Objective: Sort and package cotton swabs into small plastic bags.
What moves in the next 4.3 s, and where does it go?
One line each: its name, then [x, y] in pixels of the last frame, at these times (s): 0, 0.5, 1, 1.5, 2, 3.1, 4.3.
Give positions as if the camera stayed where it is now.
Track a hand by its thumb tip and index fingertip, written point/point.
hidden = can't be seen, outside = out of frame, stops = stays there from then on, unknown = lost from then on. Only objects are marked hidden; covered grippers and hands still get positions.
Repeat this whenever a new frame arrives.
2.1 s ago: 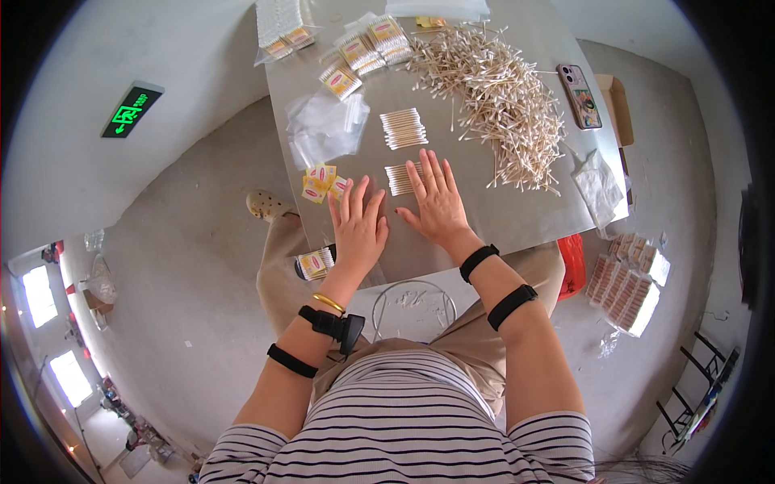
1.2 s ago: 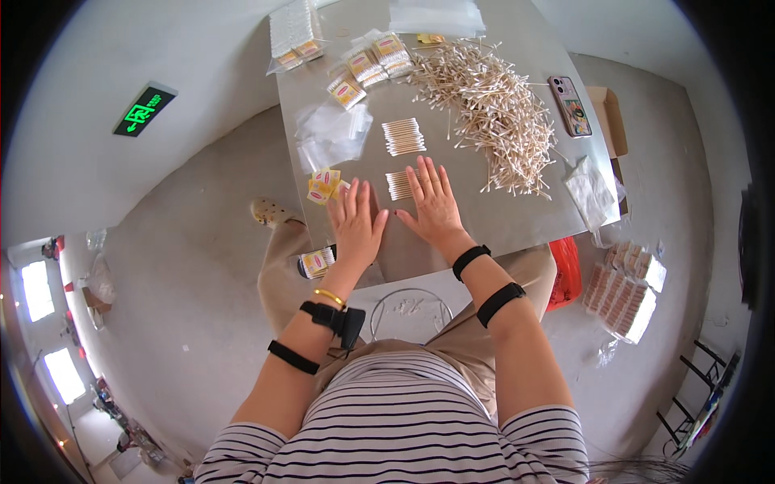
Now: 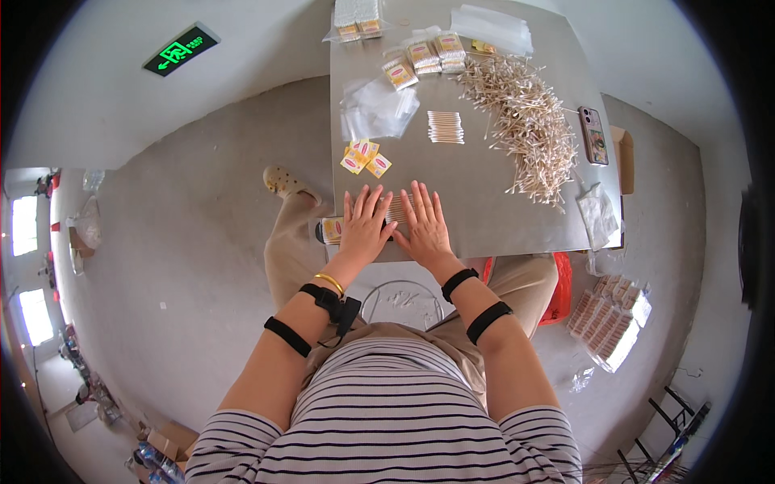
small clear plastic bag with yellow label: [331, 231] [337, 230] [342, 231] [343, 230] [342, 230] [345, 233] [347, 226]
row of wooden cotton swabs: [395, 209] [386, 218] [377, 227] [370, 228] [361, 229] [363, 231] [359, 226]
left hand: [395, 223]/[390, 193] [319, 217]/[309, 210] [323, 209]/[335, 227] [321, 209]/[336, 225] [322, 207]/[333, 223] [326, 218]/[328, 232] [332, 217]/[333, 222]

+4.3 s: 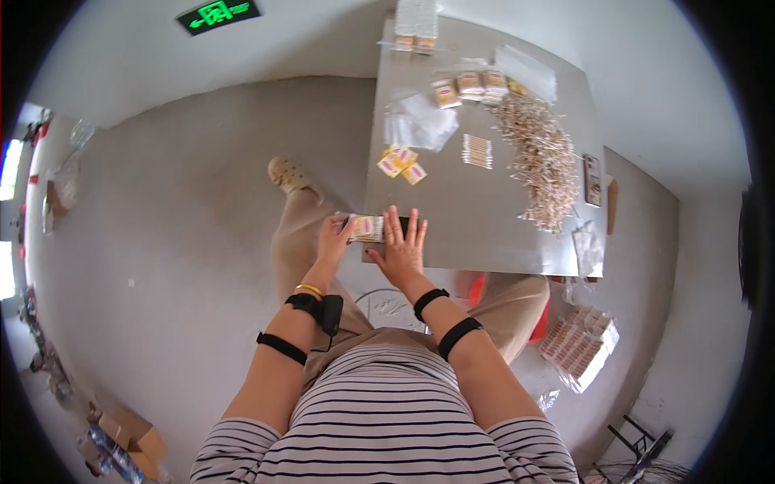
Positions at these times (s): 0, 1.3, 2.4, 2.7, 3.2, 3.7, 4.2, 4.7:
left hand: [350, 216]/[348, 221] [416, 225]/[402, 199] [414, 242]/[396, 213] stops
right hand: [369, 251]/[388, 213] [465, 189]/[471, 164] [474, 175]/[473, 165] [471, 173]/[468, 164] [474, 168]/[471, 161] unknown

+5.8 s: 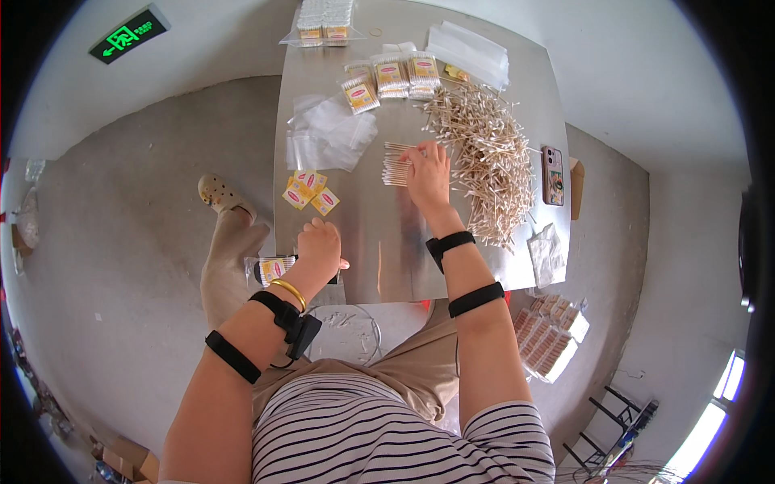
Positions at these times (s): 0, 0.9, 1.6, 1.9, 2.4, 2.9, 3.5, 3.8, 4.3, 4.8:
single wooden cotton swab: hidden hidden [398, 166] [401, 163] [423, 261] [426, 361] [434, 463] outside outside outside
left hand: [344, 267]/[323, 238] [343, 268]/[320, 238] [342, 267]/[322, 239] [345, 267]/[322, 237] [370, 237]/[359, 236] [432, 371]/[417, 363] [425, 468]/[421, 460] outside outside outside
right hand: [412, 165]/[405, 161] [414, 174]/[405, 172] [402, 166]/[403, 167] [405, 165]/[406, 165] [430, 265]/[422, 261] [404, 369]/[398, 359] [447, 467]/[435, 461] outside/[442, 479] outside outside

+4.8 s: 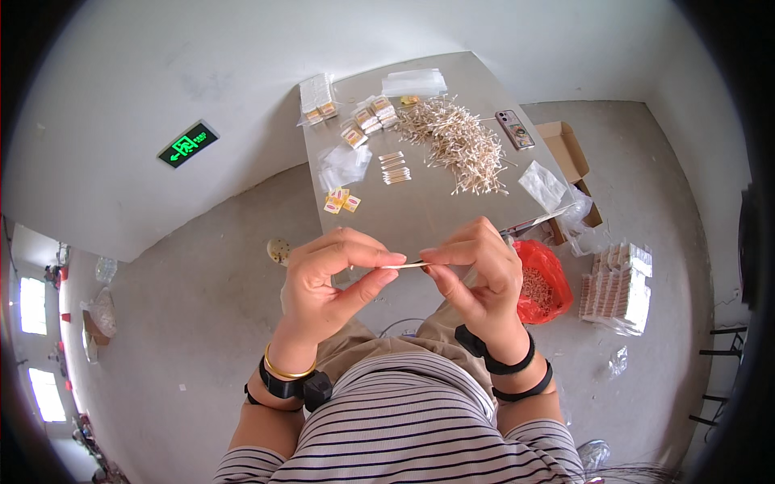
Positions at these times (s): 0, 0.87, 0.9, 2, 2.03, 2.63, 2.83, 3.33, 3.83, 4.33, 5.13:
single wooden cotton swab: [409, 265] [403, 242] [403, 237] [397, 192] [397, 192] hidden hidden hidden hidden hidden hidden
left hand: [390, 271]/[395, 261] [400, 257]/[391, 236] [400, 251]/[392, 230] [385, 202]/[384, 196] stops
right hand: [425, 270]/[428, 258] [419, 249]/[415, 240] [418, 243]/[414, 235] [409, 195]/[408, 188] [409, 194]/[408, 187] [406, 191]/[404, 187] [407, 191]/[404, 187] [407, 187]/[403, 185] [407, 184]/[402, 184] stops

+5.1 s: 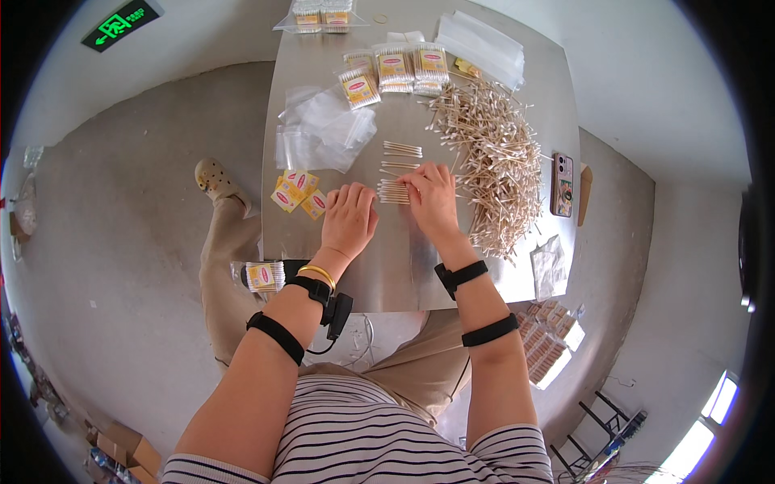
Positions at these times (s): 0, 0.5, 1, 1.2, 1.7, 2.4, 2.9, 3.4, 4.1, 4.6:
small clear plastic bag with yellow label: [260, 276] [260, 276] [260, 276] [260, 276] [260, 276] [260, 276] [260, 276] [260, 276] [270, 263] [271, 261]
row of wooden cotton swabs: [397, 190] [398, 195] [397, 194] [395, 194] [391, 197] [385, 196] [387, 195] [386, 192] [312, 261] hidden
left hand: [369, 207]/[373, 197] [370, 213]/[388, 180] [370, 213]/[388, 179] [371, 212]/[385, 176] [367, 210]/[376, 177] [392, 226]/[372, 175] [393, 223]/[381, 178] [334, 245]/[316, 203] [255, 244]/[247, 237] [255, 235]/[267, 251]
right hand: [410, 186]/[402, 184] [415, 178]/[407, 175] [414, 173]/[405, 168] [410, 180]/[402, 178] [390, 220]/[413, 179] [372, 217]/[398, 176] [371, 215]/[395, 175] [367, 216]/[397, 173] [298, 285]/[316, 241] unknown

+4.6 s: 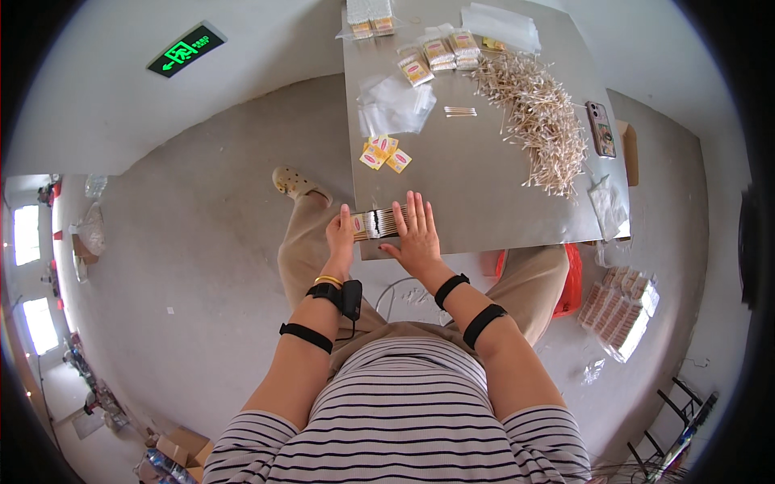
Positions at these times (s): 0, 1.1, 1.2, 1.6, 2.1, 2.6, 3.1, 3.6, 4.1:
left hand: [343, 205]/[355, 222] [331, 208]/[341, 222] [335, 209]/[341, 225] [341, 209]/[347, 224] [326, 220]/[338, 222] [358, 219]/[359, 218] [367, 219]/[364, 218] stops

